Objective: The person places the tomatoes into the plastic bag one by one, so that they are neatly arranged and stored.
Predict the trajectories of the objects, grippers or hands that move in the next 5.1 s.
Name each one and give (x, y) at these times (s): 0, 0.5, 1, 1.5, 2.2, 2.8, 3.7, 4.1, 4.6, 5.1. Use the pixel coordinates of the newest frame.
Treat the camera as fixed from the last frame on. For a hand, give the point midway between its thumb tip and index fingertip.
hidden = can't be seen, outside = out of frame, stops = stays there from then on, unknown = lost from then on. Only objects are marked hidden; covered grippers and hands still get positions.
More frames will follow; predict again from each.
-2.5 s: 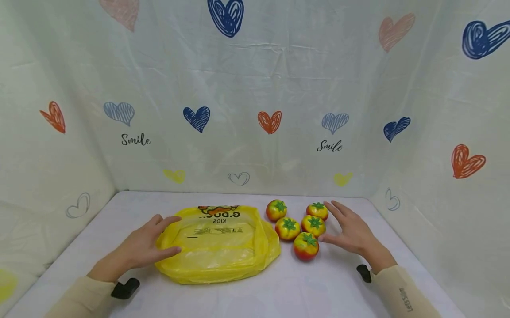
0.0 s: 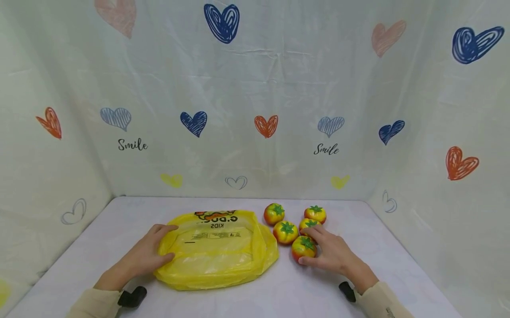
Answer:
red and yellow tomato: (304, 250) (304, 250) (304, 250) (304, 249) (300, 248) (284, 242) (241, 228) (216, 229) (196, 233) (188, 235)
right hand: (299, 248) (298, 251) (298, 251) (298, 250) (294, 248) (277, 244) (233, 229) (206, 230) (187, 234) (180, 237)

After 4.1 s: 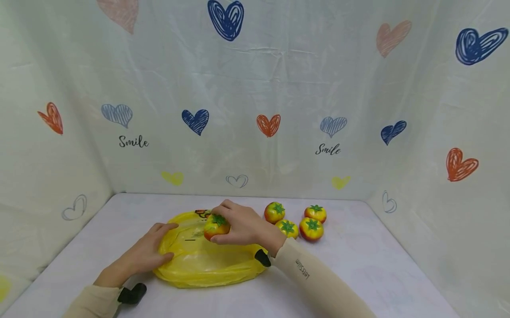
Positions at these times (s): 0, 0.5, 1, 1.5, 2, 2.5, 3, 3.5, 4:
red and yellow tomato: (217, 228) (196, 231) (189, 233) stops
right hand: (207, 229) (188, 233) (181, 235) (180, 234) (181, 233) (184, 228) (198, 228) (222, 228) (248, 227)

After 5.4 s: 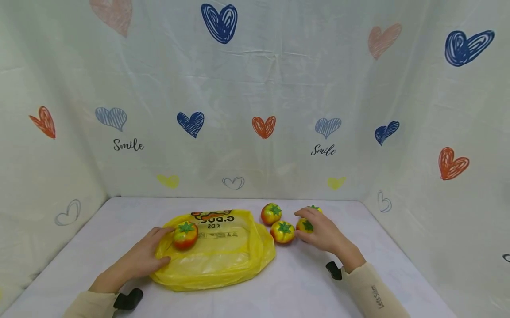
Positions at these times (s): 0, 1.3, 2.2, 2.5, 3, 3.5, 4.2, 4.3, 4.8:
red and yellow tomato: (307, 227) (307, 229) (307, 228) (307, 226) (305, 223) (297, 224) (284, 230) (281, 230) (265, 228)
right hand: (293, 227) (302, 230) (302, 229) (303, 227) (299, 223) (292, 226) (279, 232) (276, 232) (258, 231)

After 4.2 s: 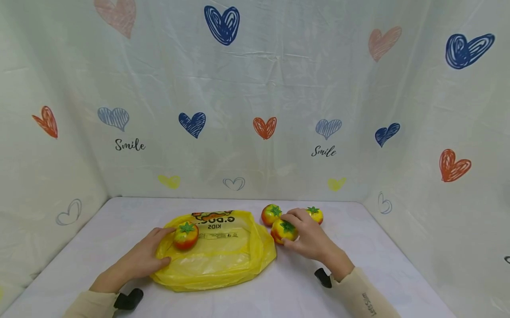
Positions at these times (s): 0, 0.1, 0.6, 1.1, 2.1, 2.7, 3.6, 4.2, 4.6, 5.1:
red and yellow tomato: (284, 231) (282, 230) (265, 228) (249, 229) (223, 224) (216, 223) (212, 228) (210, 231) (210, 232) (211, 228)
right hand: (279, 232) (276, 233) (259, 231) (242, 231) (215, 227) (208, 226) (204, 231) (202, 232) (203, 233) (205, 229)

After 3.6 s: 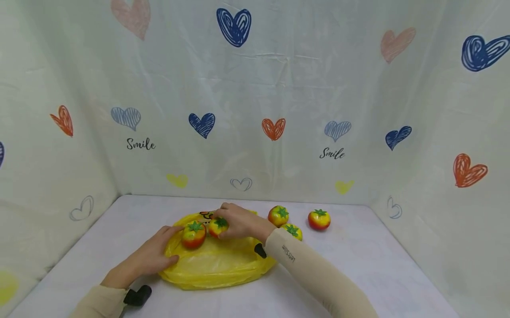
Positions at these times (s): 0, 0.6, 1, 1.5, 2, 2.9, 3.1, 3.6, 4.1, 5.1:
right hand: (211, 230) (210, 232) (210, 232) (213, 228) (221, 223) (249, 224) (256, 224) (271, 226) (280, 230) (282, 236)

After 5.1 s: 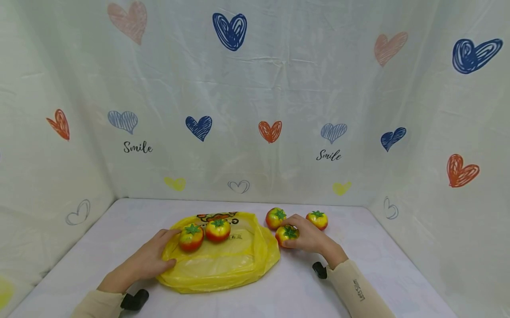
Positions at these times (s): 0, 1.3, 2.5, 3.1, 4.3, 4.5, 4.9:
red and yellow tomato: (288, 236) (288, 232) (279, 229) (264, 227) (238, 226) stops
right hand: (279, 238) (281, 234) (272, 231) (256, 230) (230, 229) stops

